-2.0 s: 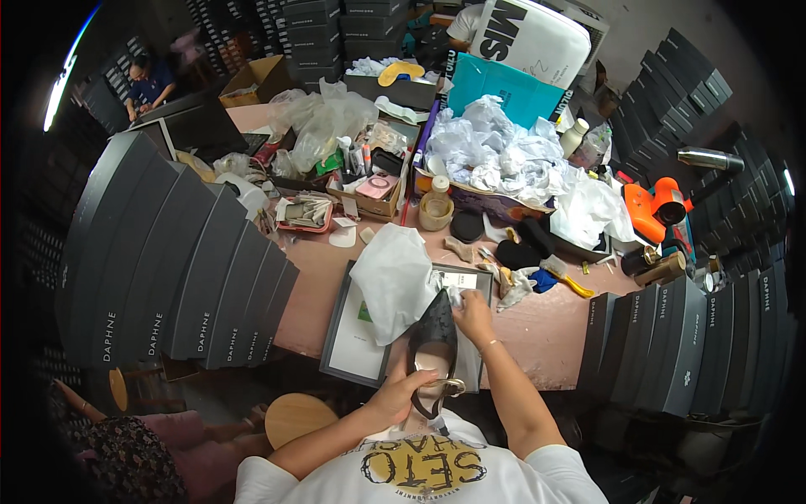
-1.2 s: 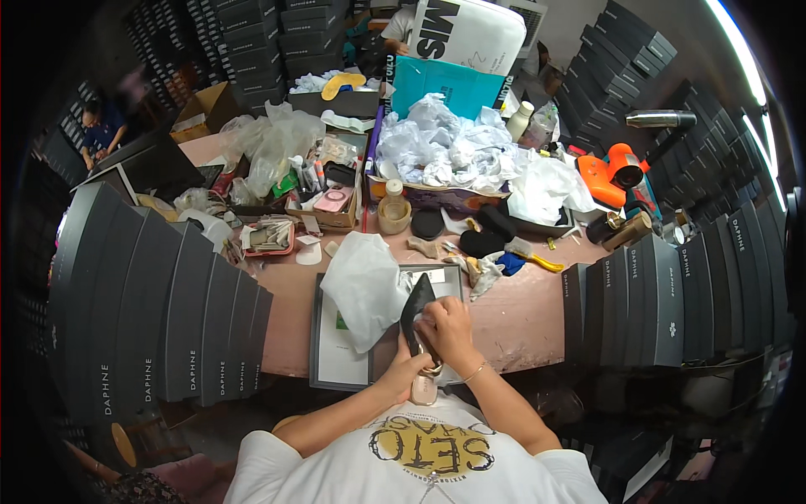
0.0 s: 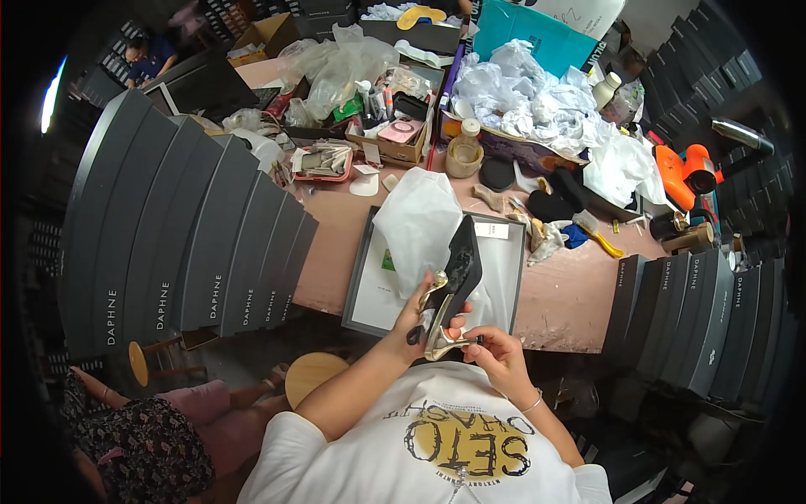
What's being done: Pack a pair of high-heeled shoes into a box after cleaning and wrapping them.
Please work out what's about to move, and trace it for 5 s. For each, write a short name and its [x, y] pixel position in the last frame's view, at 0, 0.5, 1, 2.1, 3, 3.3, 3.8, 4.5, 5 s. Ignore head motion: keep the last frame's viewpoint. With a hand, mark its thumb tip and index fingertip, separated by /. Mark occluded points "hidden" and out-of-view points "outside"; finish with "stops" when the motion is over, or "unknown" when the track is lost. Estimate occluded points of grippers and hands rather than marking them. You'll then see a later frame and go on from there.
black high-heeled shoe with gold heel: [452, 285] [443, 285] [439, 249] [418, 238] [402, 244] [392, 247] [396, 233] stops
black oval polishing sponge: [549, 207] [549, 207] [541, 206] [472, 305] [538, 263] stops
left hand: [426, 279]/[470, 304] [438, 291]/[452, 304] [435, 248]/[454, 257] [390, 235]/[431, 247] [380, 255]/[420, 234] [378, 240]/[398, 247] [406, 363]/[395, 358] [502, 363]/[494, 377] [426, 354]/[426, 362]
right hand: [469, 349]/[465, 338] [502, 305]/[495, 293] [547, 217]/[546, 206] [474, 324]/[471, 296] [543, 268]/[550, 247] [478, 306]/[477, 294] [467, 313]/[476, 276] [481, 306]/[481, 266] [476, 308]/[481, 270]

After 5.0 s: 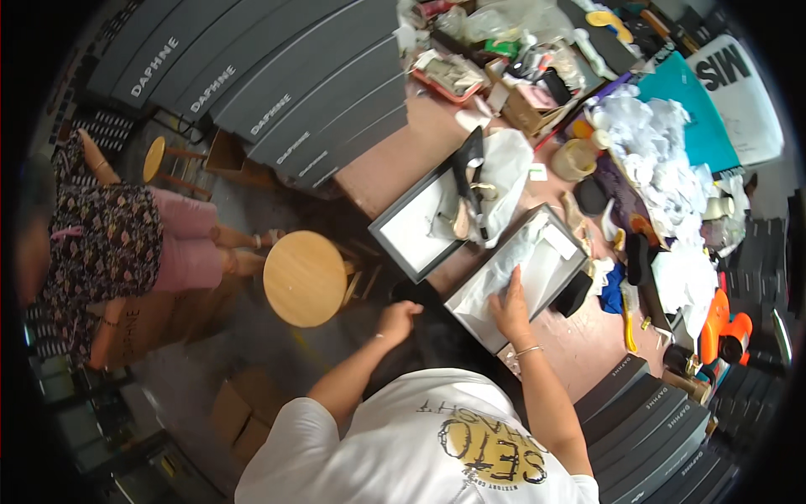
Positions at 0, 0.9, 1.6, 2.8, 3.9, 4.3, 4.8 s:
black high-heeled shoe with gold heel: hidden [473, 256] [458, 271] [528, 275] [535, 278] [467, 253] [480, 253]
white translucent shoe bag: [497, 275] [489, 253] [459, 275] [561, 297] [574, 263] stops
crumpled white paper stuffing: hidden hidden hidden hidden [565, 279] [555, 245] [566, 257]
left hand: [418, 307]/[413, 314] [449, 255]/[454, 257] [406, 240]/[419, 235] [488, 224]/[502, 220] [513, 305]/[530, 275] [460, 280]/[462, 247] [456, 249]/[480, 251]
right hand: [492, 298]/[520, 267] [505, 278]/[546, 252] [541, 295]/[548, 271] [589, 346]/[589, 343] [544, 292]/[566, 274] [542, 264]/[549, 260] [464, 251]/[473, 235]

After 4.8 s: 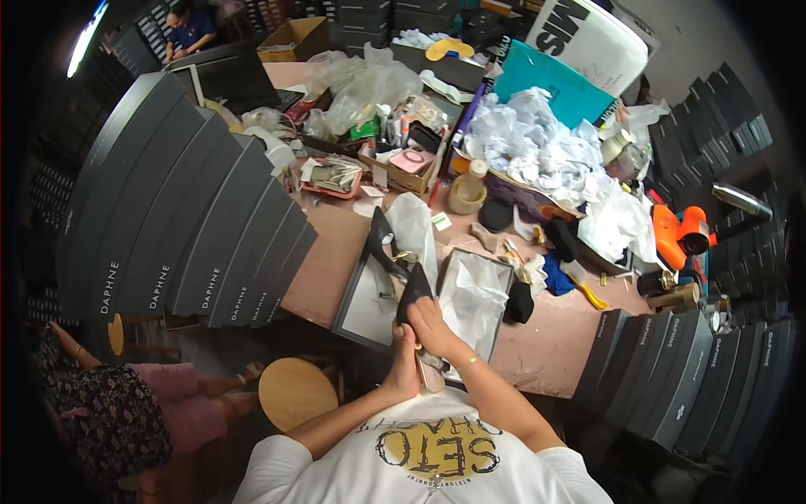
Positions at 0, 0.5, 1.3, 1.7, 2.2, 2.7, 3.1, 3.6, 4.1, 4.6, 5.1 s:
black high-heeled shoe with gold heel: [418, 318] [420, 335] [428, 341] [430, 335] [444, 329] [458, 336] [452, 316] [433, 317] [442, 313] [430, 296] [392, 308]
crumpled white paper stuffing: [485, 277] [485, 277] [485, 277] [467, 286] [455, 322] [467, 327] hidden hidden hidden hidden hidden
left hand: [397, 326]/[419, 315] [406, 282]/[419, 291] [424, 296]/[435, 291] [427, 344]/[434, 341] [446, 355]/[443, 323] [450, 350]/[462, 338] [434, 316]/[443, 313] [414, 330]/[436, 340] [421, 325]/[443, 333] [406, 315]/[434, 320] [394, 338]/[405, 336]
right hand: [405, 323]/[406, 307] [395, 327]/[396, 321] [436, 373]/[428, 350] [464, 308]/[463, 290] [451, 332]/[456, 309] [467, 330]/[482, 293] [475, 307]/[500, 263] [430, 399]/[436, 384] [440, 388]/[446, 376] [452, 362]/[444, 356] [443, 349]/[434, 339]

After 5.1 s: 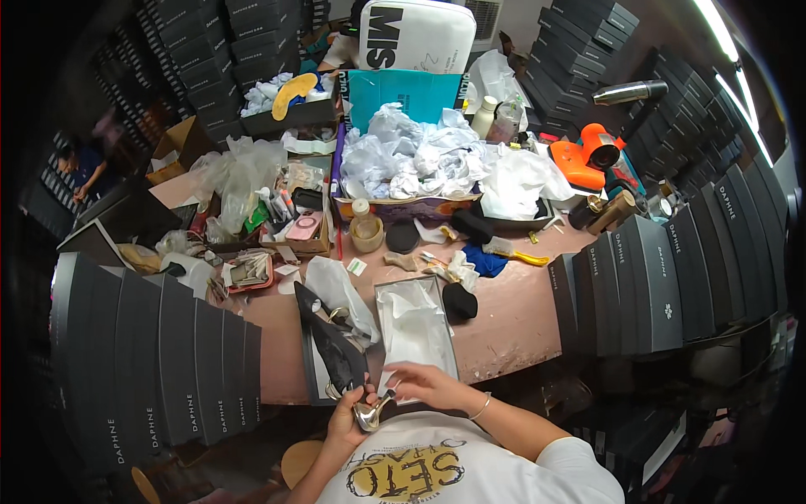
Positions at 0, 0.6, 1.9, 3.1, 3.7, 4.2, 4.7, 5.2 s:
black high-heeled shoe with gold heel: [343, 363] [372, 332] [325, 343] [307, 354] [309, 342] [307, 350] stops
off-white cleaning rag: [461, 270] [459, 264] [367, 211] [385, 280] [376, 377] [367, 359] stops
left hand: [357, 387]/[367, 381] [404, 349]/[395, 339] [353, 356]/[347, 347] [342, 358]/[336, 354] [356, 356]/[346, 349] [355, 365]/[345, 358] [354, 366]/[346, 364] [350, 365]/[338, 359]
right hand: [401, 378]/[392, 373] [458, 271]/[460, 268] [369, 222]/[369, 204] [385, 286]/[380, 277] [385, 380]/[378, 372] [381, 371]/[373, 360] stops

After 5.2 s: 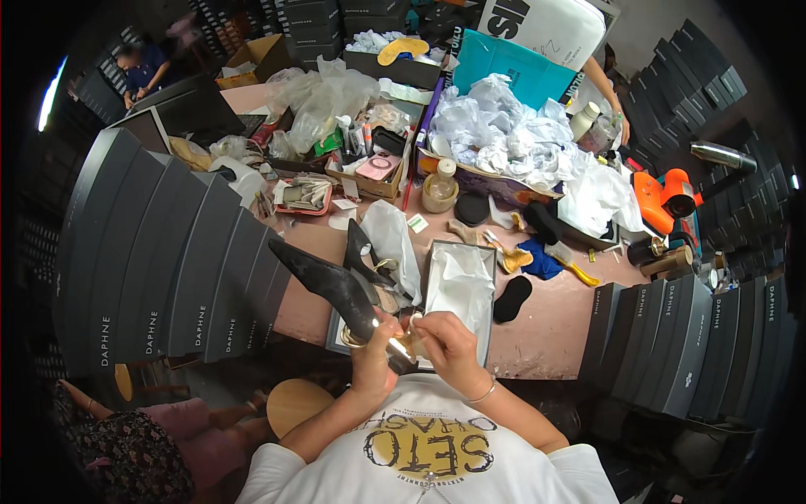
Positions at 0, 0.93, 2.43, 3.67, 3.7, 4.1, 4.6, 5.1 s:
black high-heeled shoe with gold heel: [345, 296] [348, 278] [368, 289] [370, 254] [369, 252] [351, 257] [381, 261] [373, 269]
black oval polishing sponge: [511, 299] [511, 299] [511, 299] [514, 261] [510, 242] [470, 268] [398, 323] [453, 364]
off-white cleaning rag: [416, 320] [409, 359] [456, 368] [542, 263] stops
left hand: [392, 325]/[380, 314] [382, 306]/[379, 289] [369, 307]/[390, 296] [392, 266]/[400, 272] [392, 266]/[401, 272] [365, 272]/[386, 276] [389, 270]/[408, 268] [370, 299]/[401, 273]
right hand: [418, 338]/[418, 328] [419, 362]/[413, 352] [463, 354]/[457, 343] [525, 267]/[517, 242] [514, 251]/[511, 227] [477, 279]/[465, 244] [427, 350]/[412, 320] [468, 375]/[459, 353]

